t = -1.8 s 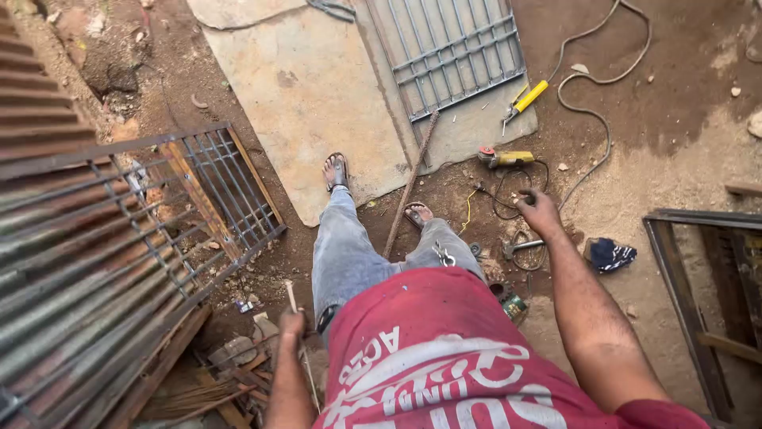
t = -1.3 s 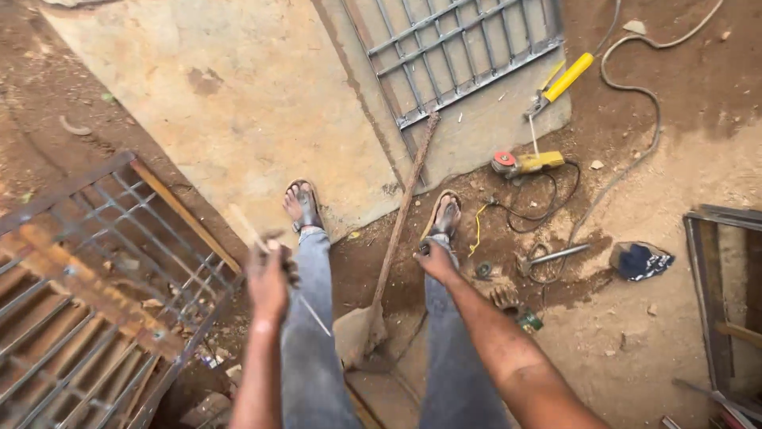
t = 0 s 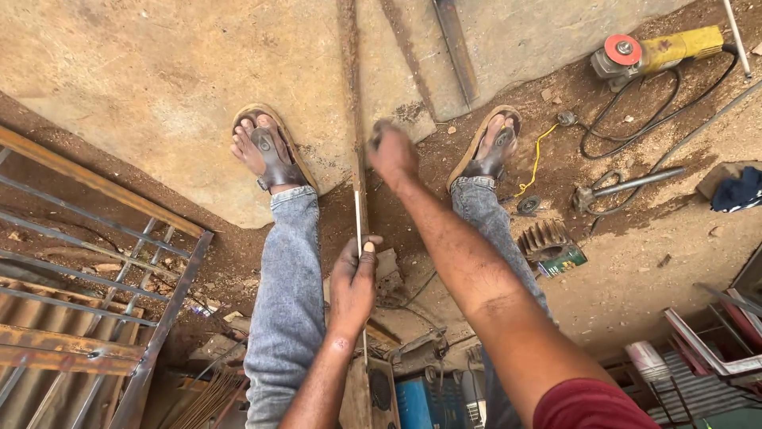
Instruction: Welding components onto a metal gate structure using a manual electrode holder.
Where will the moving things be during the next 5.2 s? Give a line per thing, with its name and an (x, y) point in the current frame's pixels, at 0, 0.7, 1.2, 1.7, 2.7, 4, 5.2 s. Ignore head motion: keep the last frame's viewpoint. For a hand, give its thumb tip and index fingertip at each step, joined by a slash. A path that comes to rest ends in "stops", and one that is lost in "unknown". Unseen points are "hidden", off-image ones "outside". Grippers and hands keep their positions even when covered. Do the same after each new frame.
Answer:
steel barred gate panel: (456, 50) outside outside outside hidden hidden hidden
thin welding electrode rod: (361, 274) (362, 266) (360, 268) (292, 246) outside hidden hidden
long rusty metal bar: (356, 143) (357, 135) (347, 152) (336, 201) stops
left hand: (370, 247)/(380, 241) (373, 245)/(383, 241) (368, 239)/(378, 234) (285, 212)/(295, 201) (133, 392)/(172, 394) unknown
right hand: (366, 144)/(374, 127) (454, 90)/(469, 59) (451, 99)/(468, 73) (385, 174)/(414, 137) outside/(461, 402) outside outside

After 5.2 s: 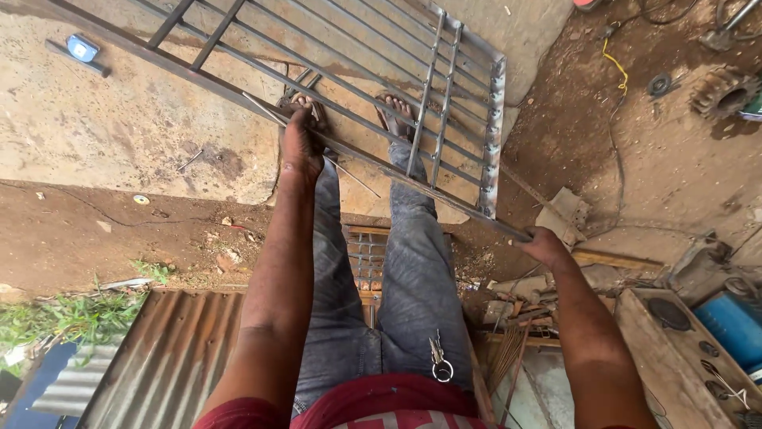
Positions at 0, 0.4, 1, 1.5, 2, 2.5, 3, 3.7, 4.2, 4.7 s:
steel barred gate panel: (321, 66) (296, 69) (227, 104) (245, 101) (229, 65) (270, 13) (227, 18) (165, 66) (149, 70) (79, 59)
thin welding electrode rod: (312, 144) (329, 156) (333, 193) (355, 193) (343, 140) (276, 195) (153, 185) (170, 162) (154, 160) (56, 144)
left hand: (308, 109)/(305, 107) (325, 121)/(327, 122) (323, 161)/(326, 164) (336, 153)/(337, 156) (342, 99)/(348, 102) (271, 159)/(274, 162) (138, 149)/(144, 154) (132, 116)/(161, 117) (127, 116)/(158, 122) (25, 98)/(58, 102)
right hand: (512, 245)/(519, 242) (541, 241)/(551, 233) (554, 229)/(563, 219) (580, 215)/(581, 197) (482, 141)/(488, 106) outside (336, 61)/(342, 34) (320, 149)/(324, 129) (300, 149)/(305, 132) (229, 137)/(234, 111)

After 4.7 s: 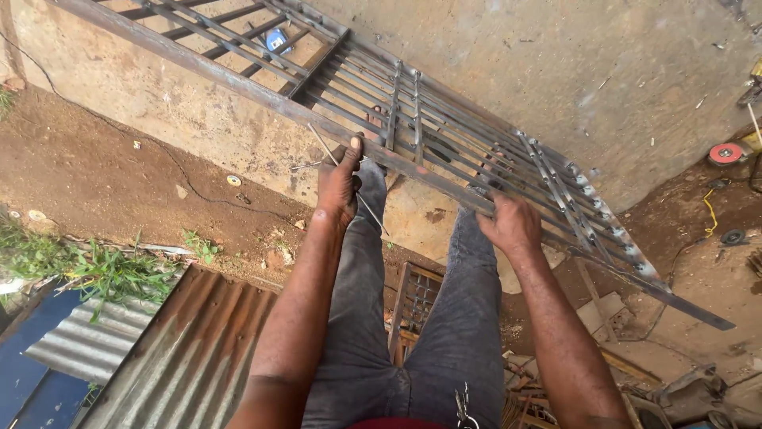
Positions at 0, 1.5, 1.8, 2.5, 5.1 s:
steel barred gate panel: (393, 113) (466, 23) (484, 7) (589, 79) (569, 68)
thin welding electrode rod: (348, 180) (430, 131) (590, 42) (548, 44) hidden
left hand: (352, 139)/(358, 142) (444, 133)/(448, 129) (634, 23)/(649, 6) (611, 16)/(601, 16) (526, 90)/(519, 84)
right hand: (478, 213)/(489, 193) (599, 46)/(629, 10) (610, 45)/(628, 17) (645, 300)/(659, 286) unknown

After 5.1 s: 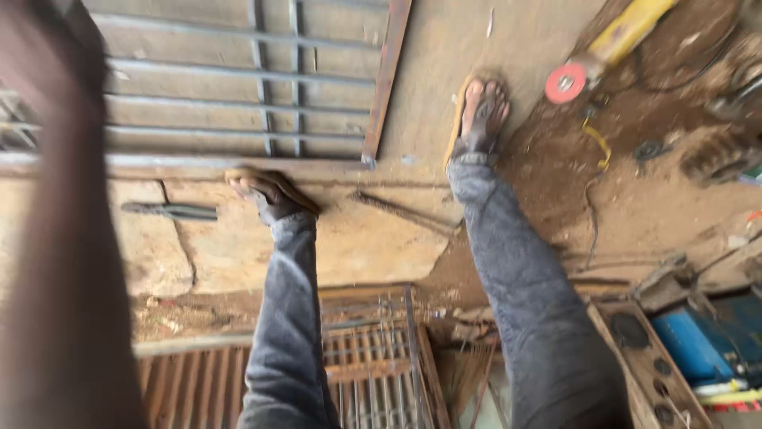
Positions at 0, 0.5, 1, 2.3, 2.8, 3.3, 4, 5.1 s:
steel barred gate panel: (226, 77) (231, 98) stops
thin welding electrode rod: hidden (339, 379) (355, 290) (358, 287) (350, 282) (347, 302) (339, 302) (328, 315)
long rusty metal bar: (411, 214) (411, 214) (411, 214) (411, 214) (411, 214) (411, 214) (375, 262) (318, 302)
dark-handled pliers: (170, 211) (170, 211) (170, 211) (170, 211) (170, 211) (170, 211) (170, 211) outside
left hand: (176, 147)/(157, 143) (365, 347)/(365, 331) (388, 265)/(383, 252) (391, 264)/(384, 249) (380, 262)/(375, 249) (379, 281)/(372, 265) (366, 312)/(371, 306) (350, 328)/(356, 313)

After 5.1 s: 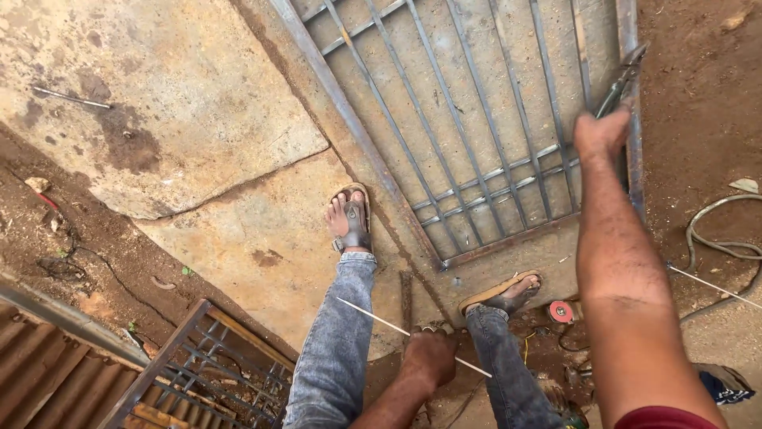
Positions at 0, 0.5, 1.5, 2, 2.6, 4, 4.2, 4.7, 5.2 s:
thin welding electrode rod: (413, 337) (386, 319) outside hidden hidden hidden hidden hidden hidden
long rusty metal bar: (407, 322) (408, 310) (410, 340) (411, 354) stops
dark-handled pliers: (619, 86) (543, 142) (421, 295) outside outside outside outside outside outside
left hand: (445, 357)/(446, 349) (427, 321)/(423, 323) outside unknown
right hand: (586, 112)/(634, 94) (522, 172)/(546, 150) (410, 315)/(401, 326) outside outside outside outside outside outside

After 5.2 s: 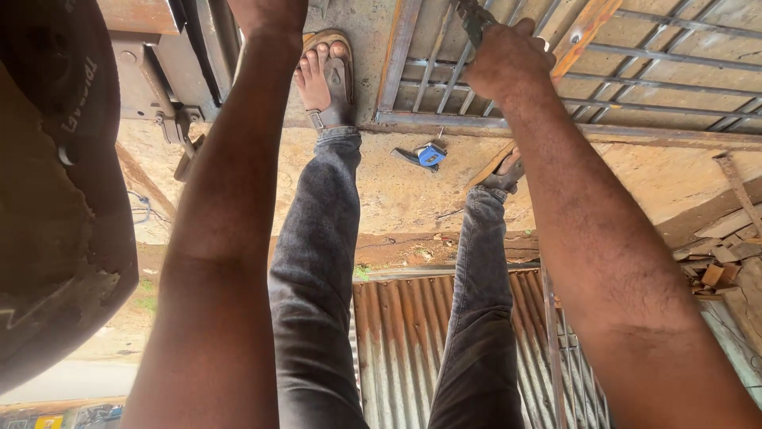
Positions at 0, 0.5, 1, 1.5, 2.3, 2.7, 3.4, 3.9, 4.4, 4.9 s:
thin welding electrode rod: hidden (343, 57) (249, 238) hidden hidden hidden outside outside outside outside
dark-handled pliers: (474, 20) (471, 92) (570, 260) (528, 369) (477, 398) (476, 382) (525, 395) (597, 394) (666, 393) (706, 367)
left hand: outside/(284, 1) (349, 67)/(343, 61) (257, 257)/(244, 253) unknown
right hand: (476, 77)/(496, 49) (476, 142)/(482, 124) (553, 288)/(548, 278) (529, 378)/(524, 377) (467, 410)/(463, 403) (457, 397)/(459, 389) (516, 401)/(515, 397) outside (661, 400)/(652, 395) (707, 371)/(692, 372)

